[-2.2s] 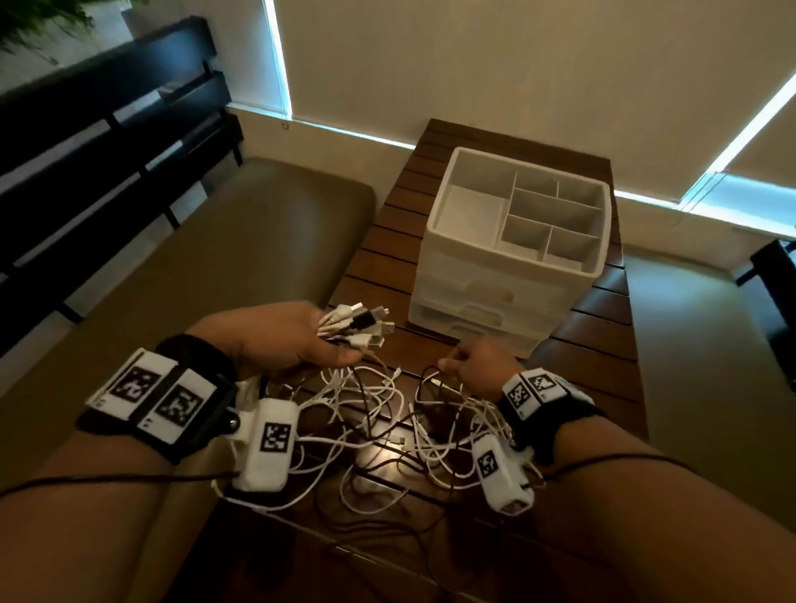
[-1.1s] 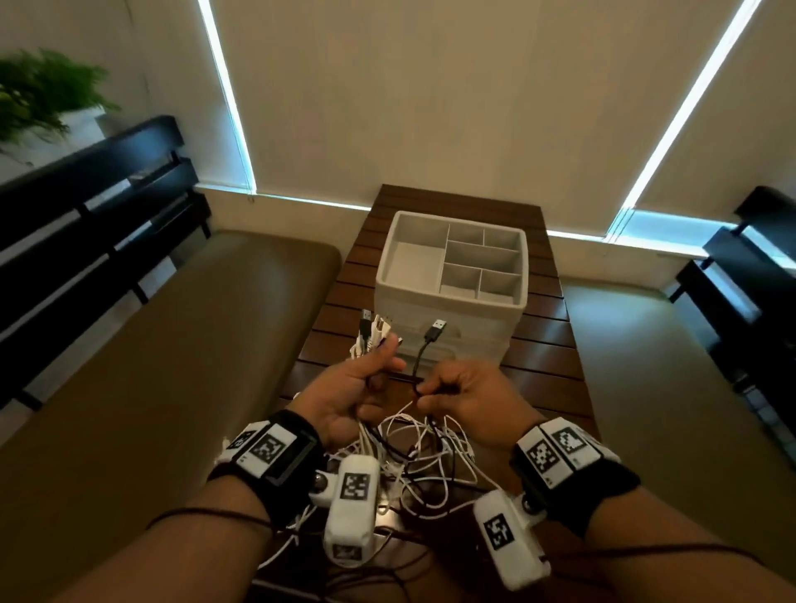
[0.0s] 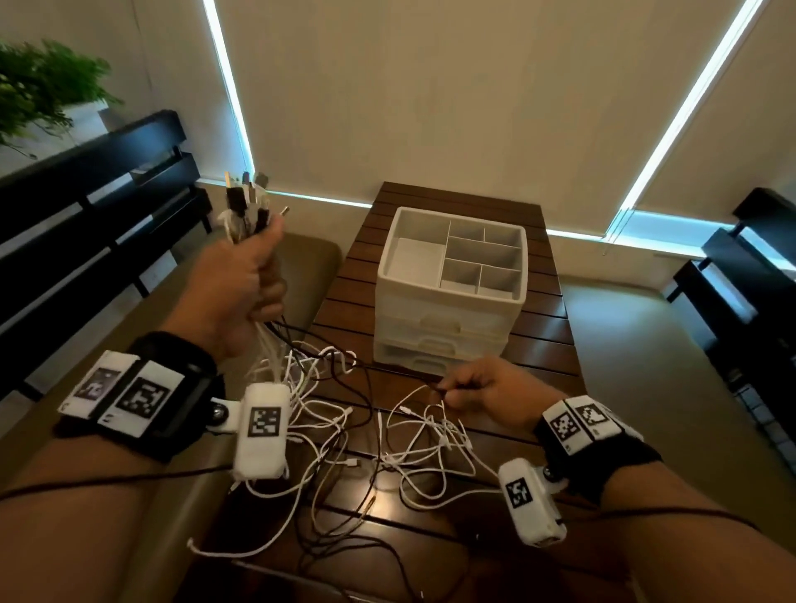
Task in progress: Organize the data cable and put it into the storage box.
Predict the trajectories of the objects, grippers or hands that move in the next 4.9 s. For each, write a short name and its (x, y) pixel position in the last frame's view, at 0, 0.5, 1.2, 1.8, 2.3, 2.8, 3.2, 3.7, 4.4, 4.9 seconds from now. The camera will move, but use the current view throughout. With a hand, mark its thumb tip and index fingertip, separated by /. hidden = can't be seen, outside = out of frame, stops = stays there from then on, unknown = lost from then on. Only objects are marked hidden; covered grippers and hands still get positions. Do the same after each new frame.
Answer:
bundle of white and black data cables: (247, 216) (347, 350) (347, 352) (382, 297) (388, 280) (375, 271) (359, 262) (351, 236) (366, 243) (354, 240)
white data cable: (429, 454) (429, 454) (437, 445) (441, 352) (437, 283) (403, 311) (407, 336) (414, 347) (438, 290) (467, 307)
left hand: (286, 220)/(267, 253) (367, 377)/(335, 381) (365, 373)/(339, 380) (409, 319)/(414, 323) (426, 297)/(422, 301) (401, 273)/(415, 295) (396, 268)/(396, 286) (378, 251)/(370, 272) (406, 277)/(401, 272) (383, 278)/(366, 274)
right hand: (445, 398)/(432, 400) (494, 420)/(494, 424) (480, 417)/(484, 424) (467, 309)/(472, 305) (437, 292)/(442, 286) (403, 328)/(421, 321) (405, 357)/(411, 352) (461, 332)/(459, 340) (455, 326)/(463, 337) (531, 324)/(527, 326)

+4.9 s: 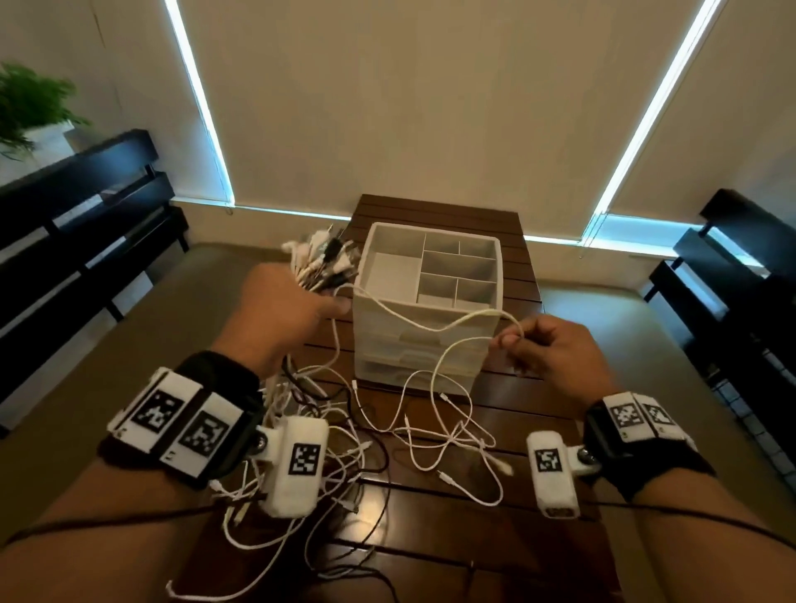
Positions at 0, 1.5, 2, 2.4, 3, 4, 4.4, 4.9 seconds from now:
bundle of white and black data cables: (321, 264) (336, 349) (331, 346) (366, 317) (383, 310) (314, 254) (388, 299) (317, 267)
white data cable: (438, 327) (401, 490) hidden hidden hidden hidden hidden hidden
white data cable: hidden (425, 447) (416, 423) (432, 364) (410, 356) (403, 347) (434, 352) (407, 413)
left hand: (353, 300)/(334, 298) (355, 368)/(330, 382) (354, 359)/(330, 376) (398, 341)/(394, 342) (415, 329)/(416, 342) (371, 277)/(344, 304) (428, 319)/(415, 330) (347, 280)/(344, 298)
right hand: (506, 338)/(502, 341) (437, 407)/(441, 402) (401, 404)/(404, 407) (430, 349)/(435, 348) (400, 359)/(421, 345) (428, 357)/(431, 362) (419, 322)/(420, 329) (435, 450)/(431, 464)

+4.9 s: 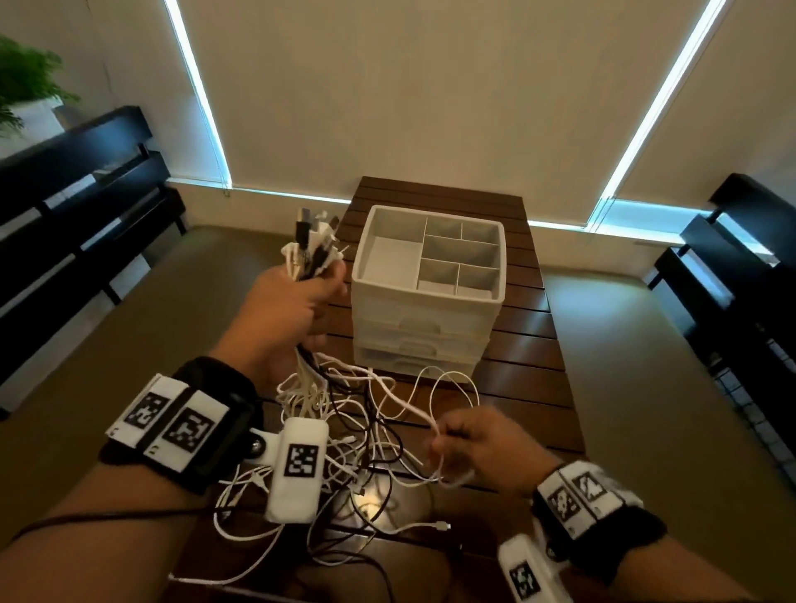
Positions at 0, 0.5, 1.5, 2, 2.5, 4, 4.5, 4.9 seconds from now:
bundle of white and black data cables: (311, 251) (341, 320) (325, 332) (323, 322) (353, 273) (371, 52) (433, 185) (397, 196)
white data cable: (450, 379) (450, 379) (449, 380) (384, 369) (388, 366) (452, 383) hidden hidden
left hand: (343, 265)/(340, 284) (362, 338)/(347, 361) (349, 338)/(344, 364) (367, 329)/(352, 344) (380, 266)/(383, 306) (429, 74)/(406, 106) (466, 197)/(440, 247) (471, 231)/(428, 252)
right hand: (433, 441)/(429, 455) (398, 394)/(392, 389) (423, 435)/(419, 426) (398, 392)/(401, 400) (397, 380)/(409, 392) (502, 409)/(500, 386) (385, 343)/(406, 237) (371, 329)/(376, 296)

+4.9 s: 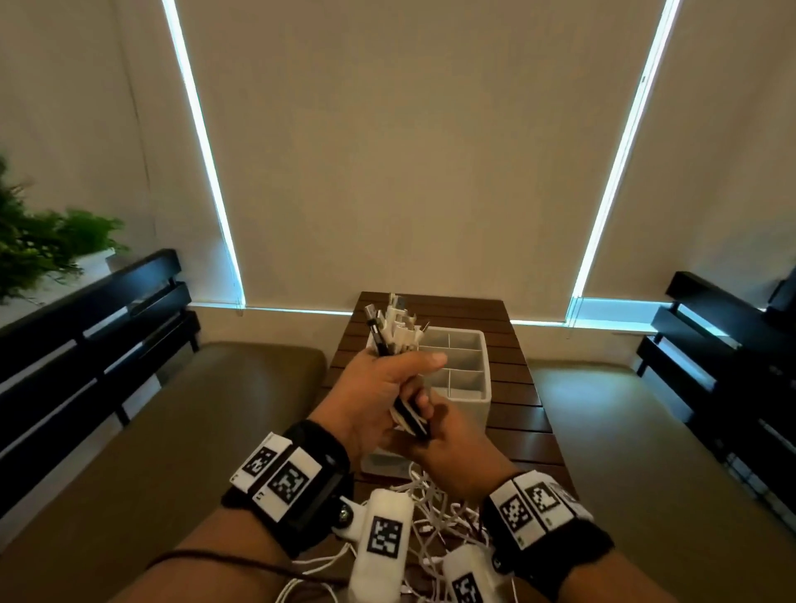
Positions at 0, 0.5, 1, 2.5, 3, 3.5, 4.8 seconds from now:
bundle of white and black data cables: (394, 333) (375, 286) (379, 317) (355, 357) (406, 386) (380, 395) (408, 348)
left hand: (446, 357)/(418, 373) (424, 284)/(400, 326) (345, 190)/(314, 257) (288, 209)/(270, 265) (429, 278)/(402, 312) (373, 276)/(348, 309) (379, 331)/(376, 326)
right hand: (379, 433)/(382, 405) (395, 418)/(418, 424) (454, 370)/(462, 366) (434, 514)/(428, 474) (372, 387)/(382, 394) (425, 449)/(439, 463) (454, 468)/(461, 469)

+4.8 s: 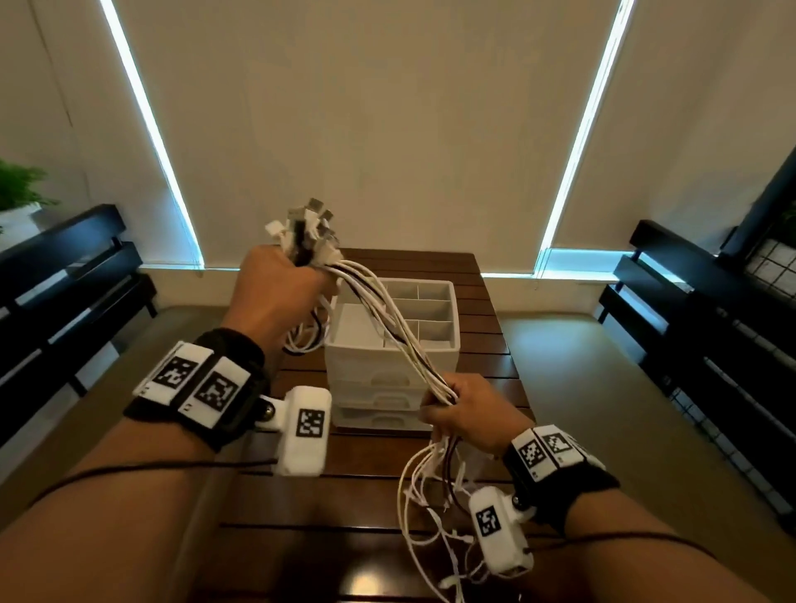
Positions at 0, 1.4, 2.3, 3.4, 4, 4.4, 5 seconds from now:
bundle of white and black data cables: (371, 296) (385, 288) (391, 385) (421, 408) (429, 428) (419, 427) (416, 456)
left hand: (337, 278)/(333, 272) (351, 254)/(336, 255) (397, 265)/(384, 287) (454, 335)/(445, 354) (449, 344)/(459, 355) (437, 306)/(433, 266) (489, 334)/(495, 325)
right hand: (422, 415)/(429, 415) (483, 415)/(490, 336) (404, 452)/(432, 330) (368, 325)/(364, 245) (372, 338)/(348, 266) (378, 284)/(357, 225) (372, 352)/(390, 203)

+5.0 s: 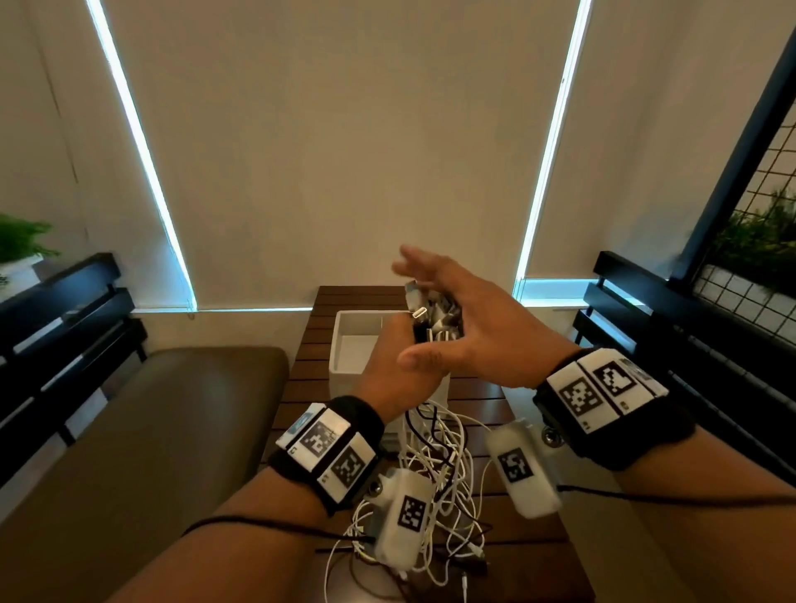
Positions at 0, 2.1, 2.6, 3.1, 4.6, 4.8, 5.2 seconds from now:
bundle of white and black data cables: (429, 435) (423, 432) (421, 444) (418, 455) (400, 362) (388, 349) (395, 368)
right hand: (396, 355)/(399, 250) (366, 378)/(359, 304) (370, 394)/(363, 285) (363, 397)/(350, 312) (391, 374)/(387, 386) (386, 365)/(394, 378) (379, 394)/(394, 394)

